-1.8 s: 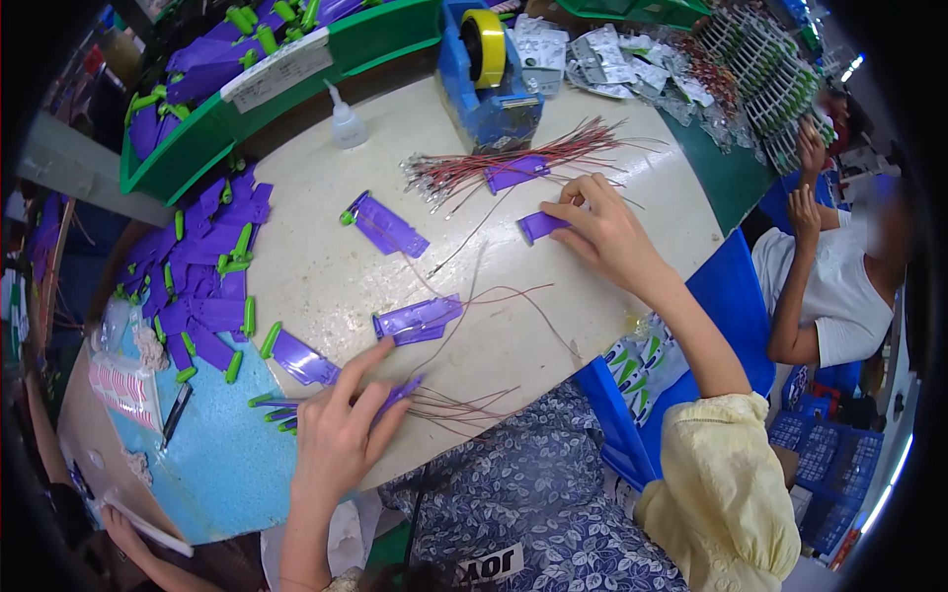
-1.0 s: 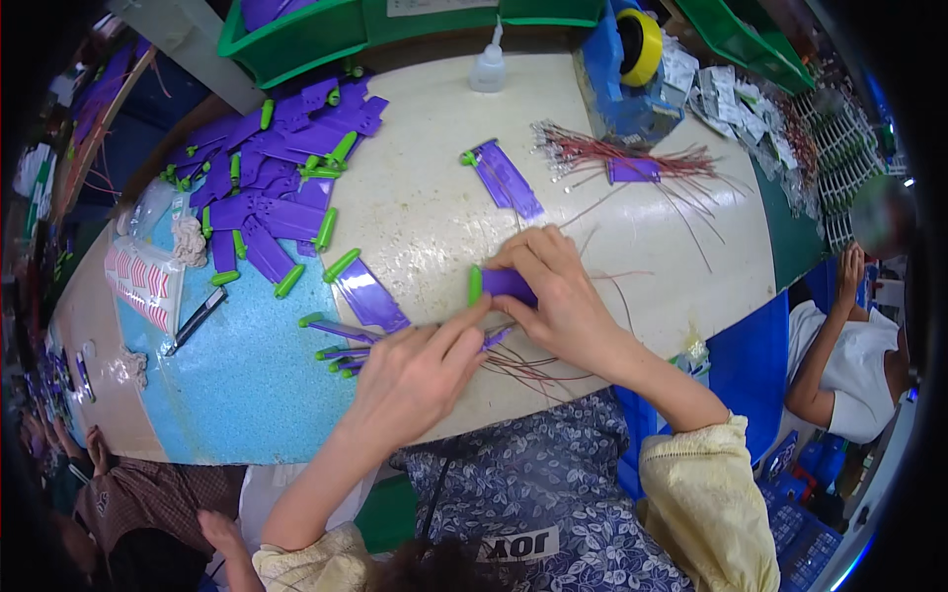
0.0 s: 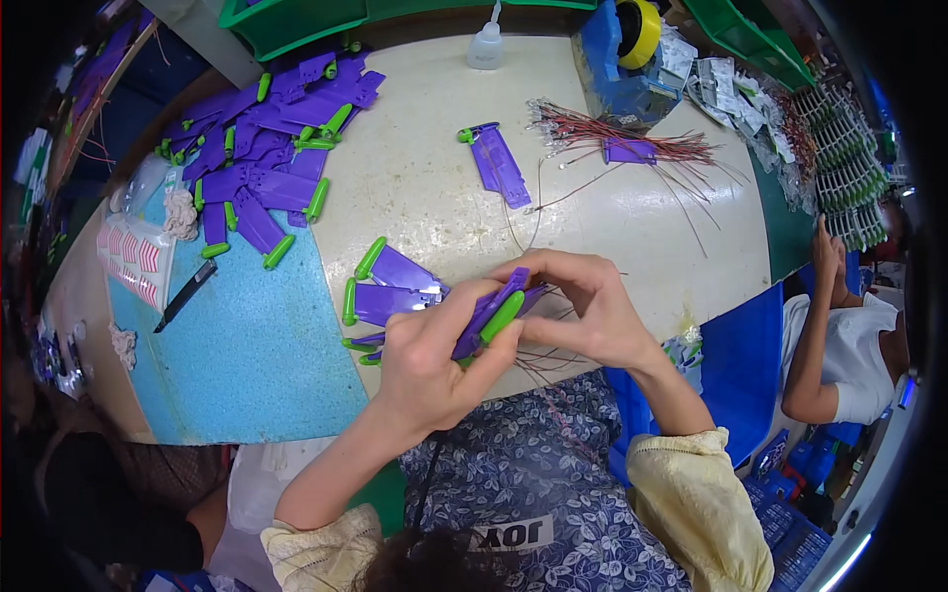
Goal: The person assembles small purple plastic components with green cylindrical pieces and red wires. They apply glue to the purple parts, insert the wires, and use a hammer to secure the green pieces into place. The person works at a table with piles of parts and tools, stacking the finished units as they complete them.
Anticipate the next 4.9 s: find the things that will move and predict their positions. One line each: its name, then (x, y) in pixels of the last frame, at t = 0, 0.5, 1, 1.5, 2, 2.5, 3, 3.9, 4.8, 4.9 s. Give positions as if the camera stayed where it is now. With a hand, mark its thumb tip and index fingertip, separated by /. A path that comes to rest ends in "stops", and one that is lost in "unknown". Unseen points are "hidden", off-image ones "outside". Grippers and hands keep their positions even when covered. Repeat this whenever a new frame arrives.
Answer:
stack of purple wings with green tips: (393, 340) (404, 342) (446, 325) (378, 340) (398, 282) (407, 286) (395, 322) (376, 352) (422, 262) (422, 262)
purple wing cover with green tip: (504, 308) (504, 312) (477, 282) hidden hidden hidden hidden hidden hidden hidden
purple wing half with wire: (489, 306) (501, 319) (476, 291) hidden hidden hidden hidden hidden hidden hidden
purple wing half with wire: (498, 164) (498, 164) (498, 164) (491, 247) (510, 241) (521, 261) (502, 271) (502, 271) (562, 270) (565, 277)
purple wing cover with green tip: (630, 149) (630, 149) (630, 149) (630, 149) (629, 144) (635, 171) (622, 161) (513, 265) (589, 266) (581, 271)
left hand: (513, 324)/(501, 286) (503, 332)/(516, 283) (483, 281)/(479, 300) (471, 350)/(465, 332) (497, 291)/(492, 268) (500, 309)/(498, 286) (487, 340)/(486, 317) (465, 377)/(478, 353) (559, 284)/(549, 259) (550, 288)/(541, 264)
right hand: (506, 334)/(497, 280) (537, 300)/(541, 278) (554, 299)/(566, 290) (581, 217)/(581, 187) (632, 161)/(626, 139) (648, 198)/(656, 187) (639, 181)/(641, 164) (535, 288)/(528, 277) (575, 282)/(592, 251) (579, 287)/(592, 254)

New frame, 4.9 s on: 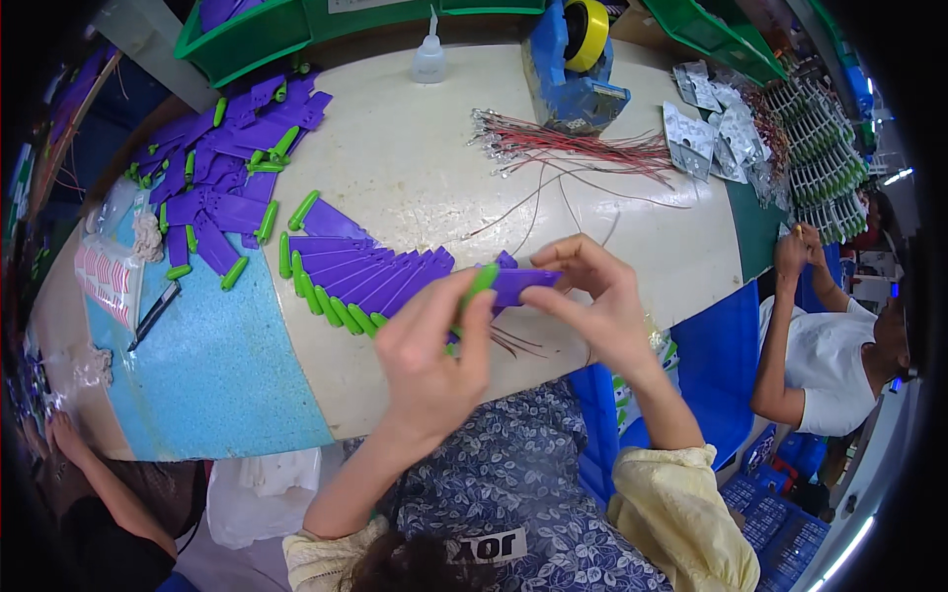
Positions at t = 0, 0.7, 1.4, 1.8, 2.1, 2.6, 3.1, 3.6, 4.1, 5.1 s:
stack of purple wings with green tips: (367, 280) (367, 280) (367, 280) (367, 280) (371, 280) (368, 282) (386, 336) (404, 328) (379, 333) (372, 351)
purple wing half with wire: (511, 290) (498, 355) (535, 375) (539, 294) (494, 292) hidden hidden hidden hidden hidden
purple wing cover with green tip: (518, 284) (507, 360) (541, 382) (541, 296) (494, 294) hidden hidden hidden hidden hidden
left hand: (491, 302)/(482, 278) (506, 346)/(505, 346) (537, 387)/(530, 375) (491, 364)/(467, 310) (489, 322)/(465, 283) (355, 329)/(325, 223) (382, 379)/(355, 325) (407, 361)/(364, 320) (374, 374)/(339, 313) (377, 376)/(346, 338)
right hand: (525, 299)/(539, 265) (549, 388)/(555, 371) (546, 358)/(540, 336) (564, 286)/(558, 263) (510, 285)/(500, 242) (464, 286)/(425, 233) (457, 331)/(413, 277) (474, 330)/(450, 317) (427, 322)/(383, 259) (425, 333)/(350, 320)

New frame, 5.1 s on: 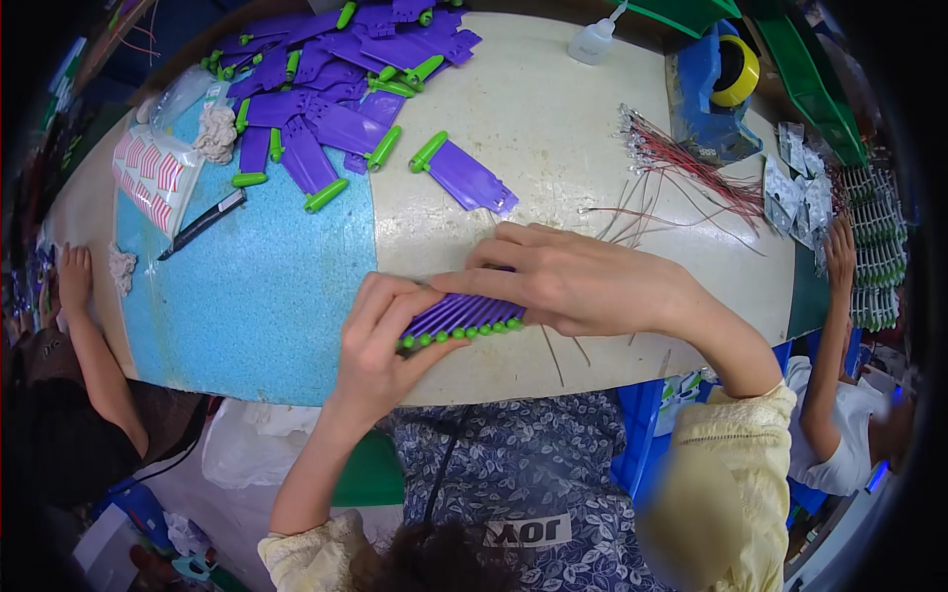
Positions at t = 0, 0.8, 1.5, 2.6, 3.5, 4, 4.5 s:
stack of purple wings with green tips: (462, 317) (505, 265) (516, 198) (523, 265) (478, 280) hidden outside
small bunch of purple wings: hidden hidden hidden hidden (906, 249) (524, 213) (503, 211)
left hand: (460, 345)/(443, 298) (455, 295)/(471, 226) (558, 269)/(467, 129) (537, 317)/(469, 216) (534, 306)/(497, 220) unknown
right hand: (529, 312)/(456, 280) (575, 302)/(502, 221) (542, 275)/(547, 165) (477, 320)/(532, 208) unknown

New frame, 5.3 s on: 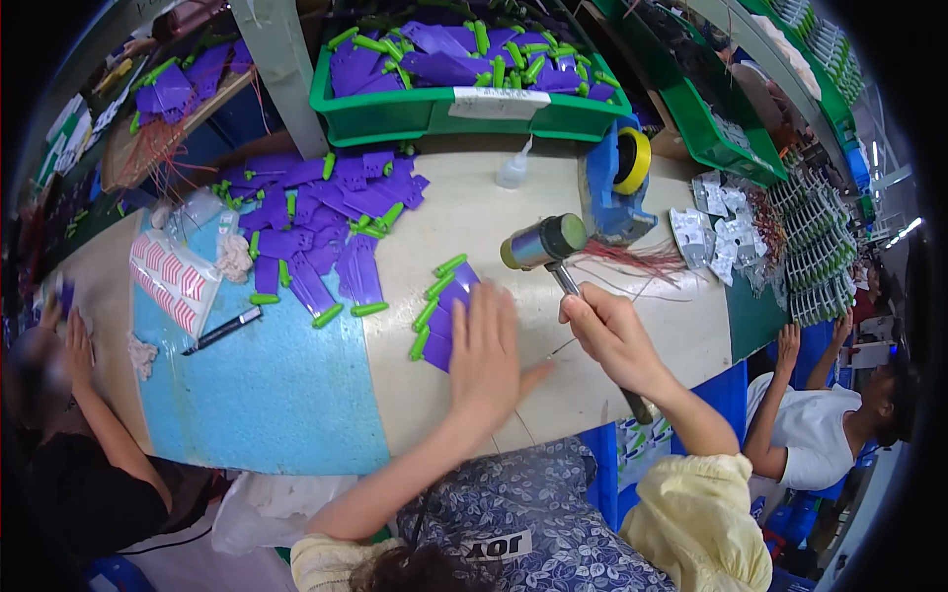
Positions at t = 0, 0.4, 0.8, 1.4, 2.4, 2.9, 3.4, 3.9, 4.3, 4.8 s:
mallet with green handle: (570, 289) (576, 328) (585, 317) (548, 355) (484, 397) (517, 392) (569, 335) (607, 293) (619, 311) (617, 308)
wired purple wing with green tip: (437, 351) (437, 351) (437, 351) (437, 351) (411, 412) (402, 411) (422, 413) stops
wired purple wing with green tip: (453, 299) (502, 341) (493, 338) (485, 353) (482, 364) stops
wired purple wing with green tip: (464, 278) (530, 332) (530, 332) (503, 369) (503, 369) (503, 369) (525, 336) (524, 324) (519, 352) (570, 391)
left hand: (549, 377)/(513, 305) (562, 430)/(547, 359) (552, 427)/(529, 357) (522, 428)/(486, 364) (464, 476)/(432, 423) (477, 470)/(445, 421) (551, 404)/(536, 358) (526, 362)/(521, 328) (511, 346)/(510, 325) (534, 390)/(538, 374)
right hand: (563, 293)/(565, 317) (573, 333)/(583, 343) (577, 331)/(591, 340) (529, 363)/(544, 363) (471, 413)/(483, 403) (497, 406)/(503, 402) (569, 345)/(578, 356) (589, 303)/(599, 313) (579, 310)/(598, 283) (539, 403)/(549, 378)

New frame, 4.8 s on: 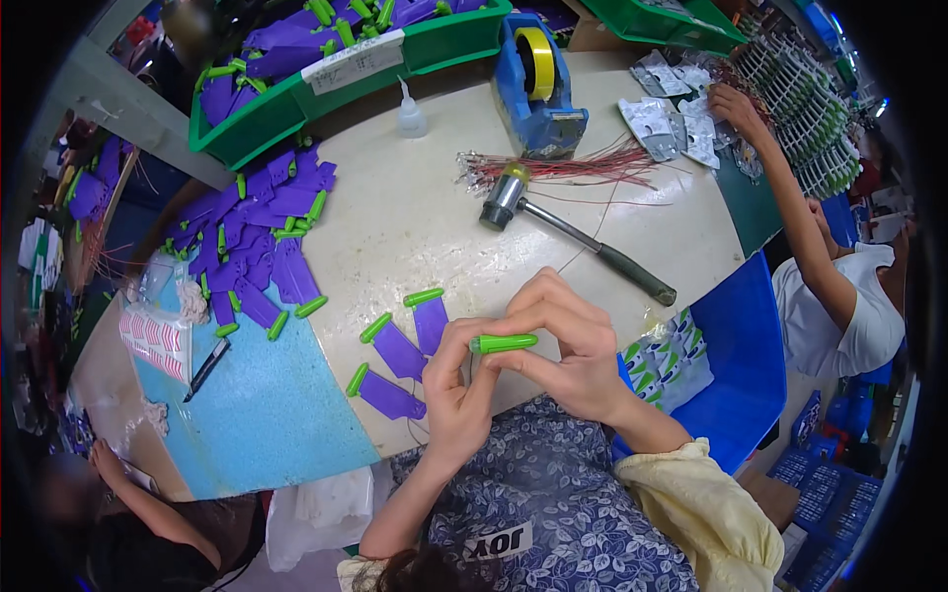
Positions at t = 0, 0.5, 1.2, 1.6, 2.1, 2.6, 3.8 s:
mallet with green handle: (563, 228) (563, 228) (571, 311) (564, 273) (556, 250) stops
wired purple wing with green tip: (501, 346) (497, 346) (497, 310) (498, 312) (400, 441) hidden hidden
small bunch of purple wings: hidden hidden hidden hidden hidden (364, 349) (393, 308)
left hand: (497, 346)/(499, 326) (499, 349)/(498, 329) (520, 374)/(507, 329) (517, 354)/(508, 321) (401, 425)/(386, 411) (380, 356)/(341, 351) (411, 332)/(384, 295)
right hand: (493, 362)/(494, 331) (492, 360)/(497, 332) (555, 312)/(574, 314) (553, 285)/(573, 290) (480, 296)/(491, 257) (375, 351)/(382, 321) (416, 313)/(407, 280)

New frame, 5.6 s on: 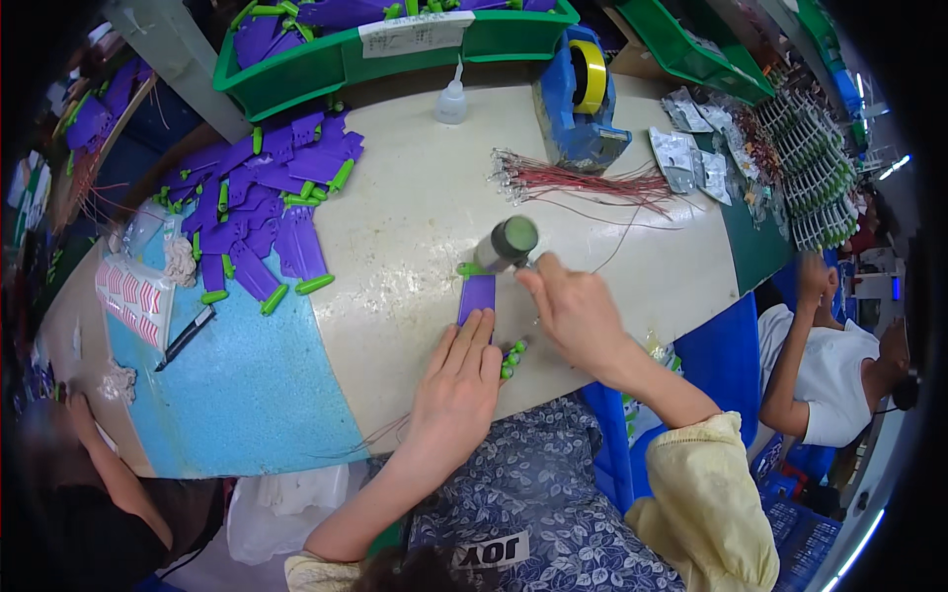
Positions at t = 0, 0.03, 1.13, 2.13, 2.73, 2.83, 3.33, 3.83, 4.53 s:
mallet with green handle: (529, 271) (542, 263) (579, 257) (579, 257) (568, 173) (550, 161) (541, 157) stops
purple wing with green tip: (302, 250) (302, 250) (302, 250) (302, 250) (302, 250) (302, 250) (302, 250) (319, 244) (326, 293)
small bunch of purple wings: (511, 360) (511, 360) (461, 361) (88, 110) hidden hidden hidden hidden hidden
left hand: (496, 380)/(490, 343) (495, 379)/(489, 343) (500, 354)/(485, 338) (98, 75)/(61, 121) unknown
right hand: (521, 285)/(543, 285) (526, 282)/(549, 281) (507, 363)/(504, 330) (550, 262)/(551, 248) (592, 205)/(604, 203) (580, 187)/(592, 186) (324, 174)/(330, 147) (328, 223)/(311, 190) (330, 341)/(327, 259)

